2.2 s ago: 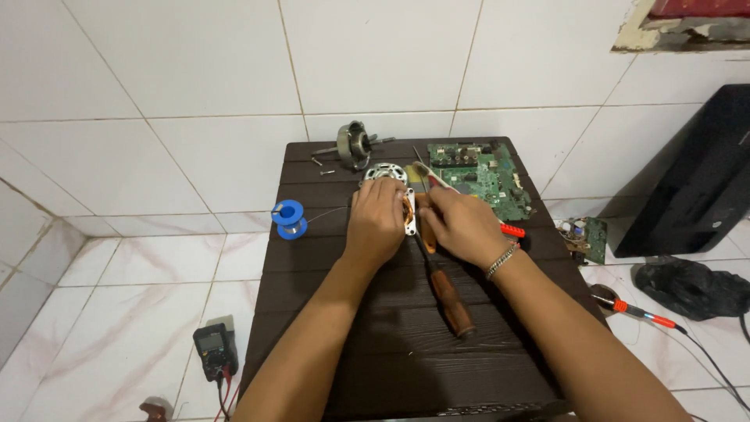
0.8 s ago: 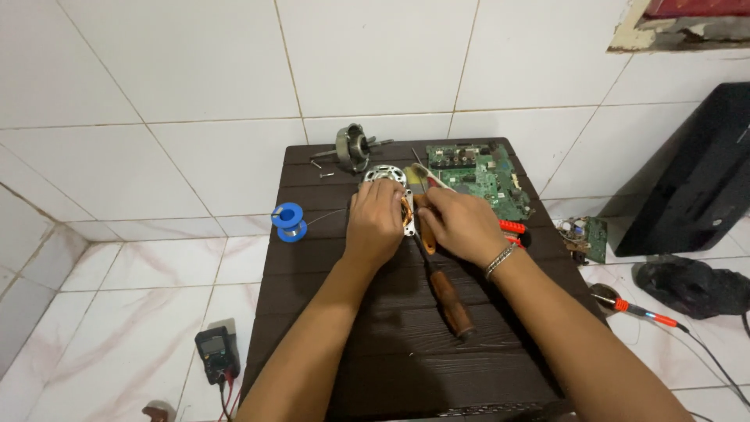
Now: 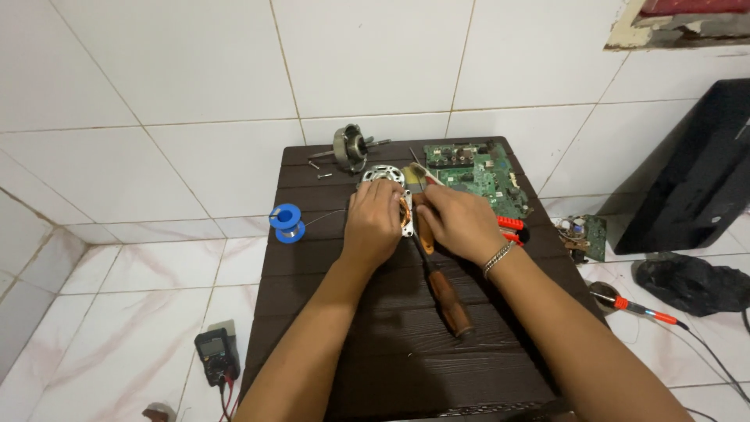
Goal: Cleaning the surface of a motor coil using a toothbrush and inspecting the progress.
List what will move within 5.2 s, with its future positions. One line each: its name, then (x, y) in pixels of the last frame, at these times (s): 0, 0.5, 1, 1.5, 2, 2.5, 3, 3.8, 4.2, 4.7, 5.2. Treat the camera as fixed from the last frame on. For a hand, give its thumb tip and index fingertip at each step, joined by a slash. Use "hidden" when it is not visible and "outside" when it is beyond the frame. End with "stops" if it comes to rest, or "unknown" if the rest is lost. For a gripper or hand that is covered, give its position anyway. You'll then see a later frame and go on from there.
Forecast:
left hand: (399, 191)/(402, 196) (398, 191)/(401, 195) (400, 192)/(403, 197) (399, 192)/(403, 196) (398, 192)/(403, 197) (400, 192)/(403, 196) (401, 193)/(403, 196) (402, 194)/(405, 198) (404, 196)/(405, 197) (408, 199)/(405, 185) (431, 221)/(408, 179)
right hand: (422, 211)/(432, 210) (423, 217)/(432, 214) (421, 210)/(428, 209) (419, 214)/(429, 213) (424, 212)/(432, 209) (425, 214)/(434, 211) (424, 215)/(429, 212) (424, 204)/(431, 202) (425, 199)/(437, 207) (424, 197)/(432, 197) (440, 192)/(443, 187)

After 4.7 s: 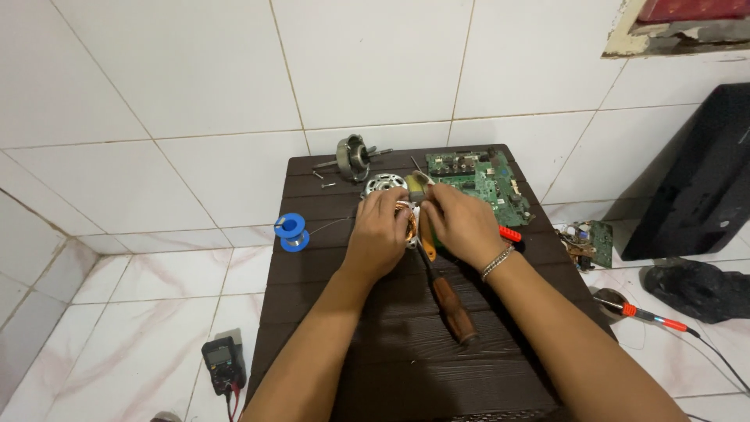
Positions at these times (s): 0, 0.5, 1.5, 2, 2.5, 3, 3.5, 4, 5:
red utility knife: (506, 233) (521, 233) (523, 226) stops
left hand: (410, 207)/(407, 193) (434, 228)/(410, 187) (433, 248)/(405, 199) (434, 218)/(408, 191) (424, 212)/(413, 193) (422, 210)/(412, 194) stops
right hand: (427, 205)/(434, 205) (443, 200)/(445, 195) (442, 218)/(442, 213) (440, 221)/(439, 216) (437, 222)/(444, 222) stops

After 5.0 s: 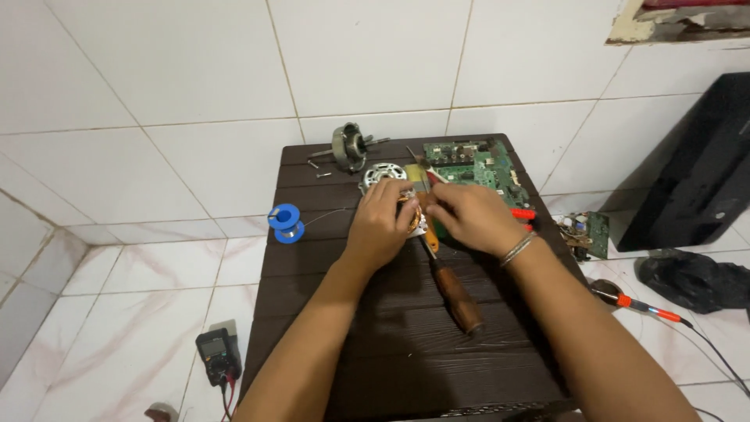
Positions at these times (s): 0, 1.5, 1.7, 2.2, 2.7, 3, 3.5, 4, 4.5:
left hand: (417, 198)/(412, 186) (417, 194)/(408, 183) (414, 193)/(405, 184) (411, 189)/(398, 183) stops
right hand: (434, 210)/(444, 211) (434, 218)/(440, 218) (433, 214)/(441, 212) (430, 216)/(438, 212) (429, 216)/(437, 213) (425, 215)/(434, 213) (428, 213)/(423, 203) stops

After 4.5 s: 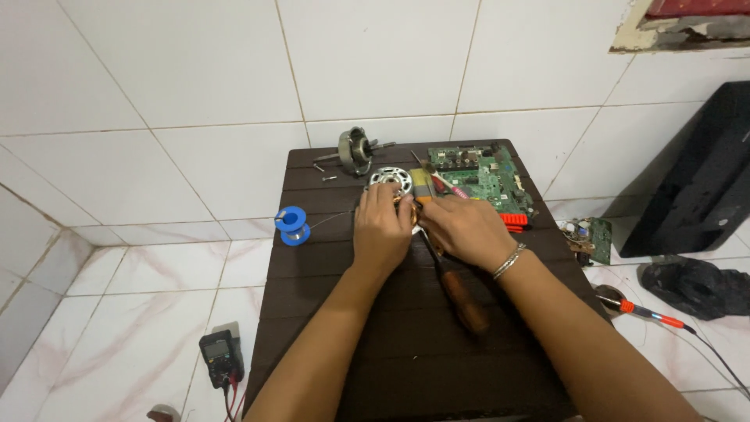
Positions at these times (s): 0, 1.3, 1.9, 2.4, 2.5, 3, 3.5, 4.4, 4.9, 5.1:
red utility knife: (510, 219) (511, 222) (515, 228) (520, 234) (518, 235) (518, 240) (517, 241) (533, 232) (522, 218) (522, 221)
left hand: (413, 194)/(400, 188) (409, 194)/(400, 185) (411, 194)/(400, 185) (412, 194)/(400, 185) (413, 194)/(401, 186) (412, 195)/(400, 186) (412, 195)/(400, 187) (418, 199)/(409, 188) (425, 204)/(415, 190) (425, 203)/(416, 189)
right hand: (429, 219)/(427, 212) (436, 226)/(435, 213) (437, 225)/(430, 209) (433, 228)/(434, 217) (432, 222)/(438, 217) (432, 223)/(439, 221) (432, 223)/(437, 218) (444, 212)/(452, 209) (437, 218)/(447, 218) (437, 218)/(448, 219)

